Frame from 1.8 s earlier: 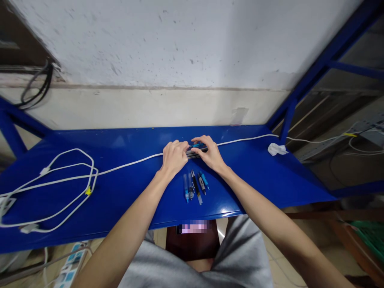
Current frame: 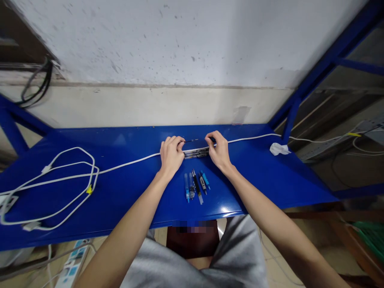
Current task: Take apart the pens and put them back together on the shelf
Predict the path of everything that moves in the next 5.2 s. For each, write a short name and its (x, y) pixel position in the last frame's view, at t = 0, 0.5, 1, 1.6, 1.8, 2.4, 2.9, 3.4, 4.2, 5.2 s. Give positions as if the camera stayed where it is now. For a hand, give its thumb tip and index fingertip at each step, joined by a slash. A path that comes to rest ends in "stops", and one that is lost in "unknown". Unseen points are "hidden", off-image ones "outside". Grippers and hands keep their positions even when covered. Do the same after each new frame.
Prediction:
blue pen grip section: (211, 139) (204, 151) (201, 156) (203, 152) (201, 154) (200, 158) (201, 164) (199, 170) (202, 162) (207, 174)
right hand: (208, 137)/(206, 142) (195, 148)/(195, 155) (190, 159)/(191, 162) (192, 154)/(192, 155) (190, 157)/(190, 158) (189, 164)/(189, 162) (191, 173)/(191, 172) (191, 183)/(192, 182) (191, 167)/(194, 167) (197, 142)/(201, 142)

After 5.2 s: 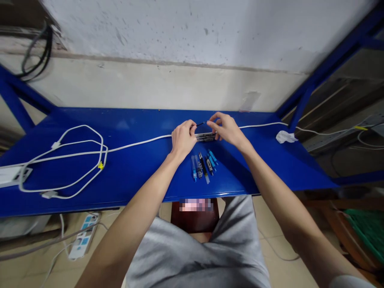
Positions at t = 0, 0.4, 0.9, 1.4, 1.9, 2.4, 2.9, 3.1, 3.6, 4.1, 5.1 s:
clear pen barrel with blue end: (194, 126) (197, 127) (178, 133) (185, 171) (189, 168) stops
thin pen refill: (202, 124) (203, 125) (210, 131) (207, 141) (208, 161) (207, 160) (207, 162) (206, 163) hidden hidden hidden
left hand: (194, 128)/(198, 128) (199, 128)/(202, 128) (183, 132)/(183, 134) (191, 152)/(188, 157) (197, 117)/(195, 126) (191, 120)/(189, 129) (190, 121)/(188, 130) (190, 121)/(188, 130) (198, 127)/(196, 133) (198, 128)/(199, 130) (193, 129)/(195, 135)
right hand: (205, 125)/(208, 126) (209, 121)/(209, 122) (213, 118)/(212, 115) (207, 127)/(209, 125) (201, 152)/(203, 147) (202, 147)/(204, 149) (201, 152)/(204, 152) (201, 153)/(202, 153) (203, 139)/(204, 139) (206, 126)/(204, 132) (204, 128)/(202, 127)

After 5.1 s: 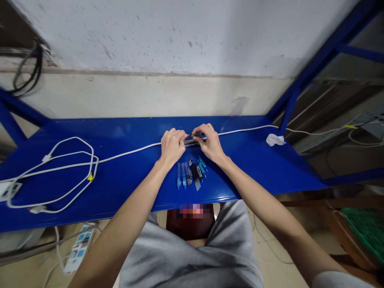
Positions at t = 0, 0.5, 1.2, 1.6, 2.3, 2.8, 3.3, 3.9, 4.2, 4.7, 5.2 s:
clear pen barrel with dark end: (188, 137) (187, 136) (188, 138) (189, 136) (189, 136) (189, 138) (187, 137) (183, 135) (182, 134) (180, 133) (180, 131)
dark pen grip section: (199, 134) (195, 134) (196, 137) (198, 135) (197, 135) (197, 137) (199, 136) (206, 135) (204, 136) (200, 140) (195, 151)
left hand: (183, 136)/(185, 142) (183, 136)/(185, 143) (185, 137)/(186, 144) (189, 135)/(186, 141) (189, 136)/(192, 135) (189, 137)/(189, 139) (185, 136)/(187, 140) (182, 135)/(184, 138) stops
right hand: (192, 135)/(191, 134) (190, 136)/(190, 137) (191, 137)/(190, 139) (198, 136)/(194, 136) (193, 137)/(190, 137) (196, 136)/(193, 139) (199, 135)/(196, 138) (197, 131)/(199, 136) (196, 132)/(198, 139) (191, 141)/(190, 141) (186, 155)/(185, 158)

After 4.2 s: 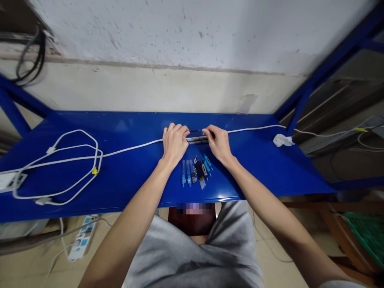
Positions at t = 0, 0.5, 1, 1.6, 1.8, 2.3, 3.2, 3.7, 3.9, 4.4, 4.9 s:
clear pen barrel with dark end: (188, 131) (187, 130) (186, 129) (186, 128) (186, 128) (186, 128) (189, 129) (177, 132) (172, 143) (179, 172) (181, 169)
dark pen grip section: (211, 134) (207, 138) (201, 149) (201, 154) (200, 155) hidden hidden hidden hidden hidden hidden
thin pen refill: (196, 130) (195, 127) (194, 126) (194, 126) (194, 126) (194, 127) (197, 127) (202, 135) (205, 143) (202, 150) (202, 156)
left hand: (187, 131)/(189, 135) (186, 132)/(188, 136) (184, 131)/(187, 136) (184, 131)/(187, 136) (184, 131)/(187, 136) (184, 131)/(187, 136) (191, 132)/(192, 133) (180, 125)/(181, 119) (175, 138)/(176, 138) (178, 156)/(177, 159) (182, 117)/(179, 130)
right hand: (203, 129)/(204, 136) (197, 139)/(196, 139) (192, 153)/(191, 155) (195, 158)/(193, 163) (194, 159)/(192, 164) (208, 143)/(205, 143) (202, 124)/(201, 126) (210, 121)/(209, 120) (205, 126)/(205, 124) (195, 140)/(197, 136) (193, 145)/(195, 141)

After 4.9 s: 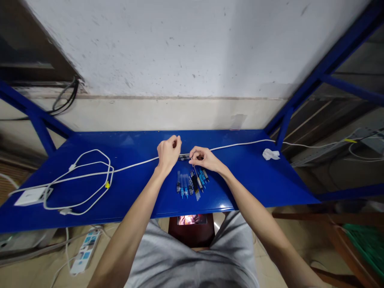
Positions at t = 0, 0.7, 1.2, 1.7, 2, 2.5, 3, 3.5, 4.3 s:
left hand: (179, 139)/(177, 149) (181, 145)/(179, 156) (182, 146)/(179, 157) (181, 145)/(178, 156) (183, 146)/(180, 155) (193, 153)/(192, 152) (183, 151)/(185, 156) stops
right hand: (188, 163)/(190, 158) (186, 173)/(190, 169) (187, 164)/(191, 166) (189, 172)/(190, 169) (195, 159)/(196, 156) (196, 150)/(196, 152) (194, 151)/(194, 154) (192, 151)/(192, 151) (193, 151)/(191, 152)

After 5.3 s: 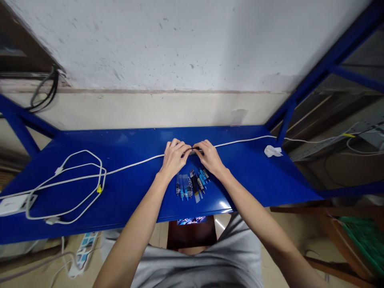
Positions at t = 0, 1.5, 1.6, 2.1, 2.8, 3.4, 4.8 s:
clear pen with black trim: (190, 148) (179, 146) (179, 146) (180, 147) (180, 146) (180, 146) (174, 147)
black pen grip section: (198, 149) (195, 166) (195, 166) (195, 167) (195, 166) hidden hidden
thin pen refill: hidden (190, 144) (191, 143) (192, 144) (192, 144) (191, 143) (196, 163)
left hand: (191, 149)/(192, 149) (177, 145)/(180, 148) (178, 145)/(181, 148) (179, 145)/(182, 149) (180, 145)/(182, 149) (179, 144)/(181, 148) (178, 142)/(178, 138)
right hand: (194, 149)/(192, 150) (186, 171)/(185, 173) (187, 172)/(186, 174) (190, 171)/(187, 174) (188, 171)/(189, 172) (208, 159)/(203, 155) (197, 149)/(197, 151)

